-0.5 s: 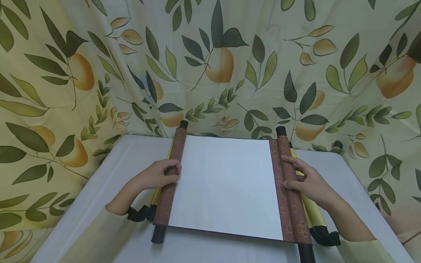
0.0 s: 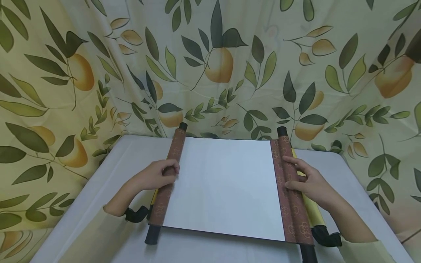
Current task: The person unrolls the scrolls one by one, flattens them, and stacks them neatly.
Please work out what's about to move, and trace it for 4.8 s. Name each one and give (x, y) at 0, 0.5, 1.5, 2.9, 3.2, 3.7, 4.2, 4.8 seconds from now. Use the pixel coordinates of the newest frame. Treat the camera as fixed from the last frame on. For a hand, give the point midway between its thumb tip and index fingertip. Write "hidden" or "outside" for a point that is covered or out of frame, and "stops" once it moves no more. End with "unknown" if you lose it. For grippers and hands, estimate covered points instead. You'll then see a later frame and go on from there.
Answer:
red-brown bordered white scroll: (226, 185) (226, 186) (227, 186) (229, 189) (226, 190) (224, 191) (219, 191) (211, 189)
left hand: (184, 176) (181, 175) (177, 177) (172, 176) (168, 175) (162, 176) (153, 175) (149, 175)
right hand: (290, 169) (292, 169) (297, 170) (306, 174) (305, 176) (303, 176) (295, 178) (284, 176)

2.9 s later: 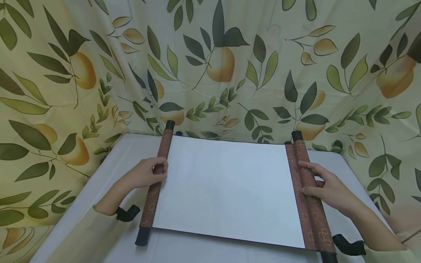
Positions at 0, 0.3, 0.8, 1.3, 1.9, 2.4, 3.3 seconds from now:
red-brown bordered white scroll: (230, 188) (227, 189) (225, 190) (220, 190) (212, 188) (213, 180) (212, 176)
left hand: (173, 174) (169, 174) (163, 175) (154, 173) (150, 173) (155, 167) (158, 163)
right hand: (307, 174) (306, 176) (303, 176) (296, 177) (285, 176) (280, 170) (277, 168)

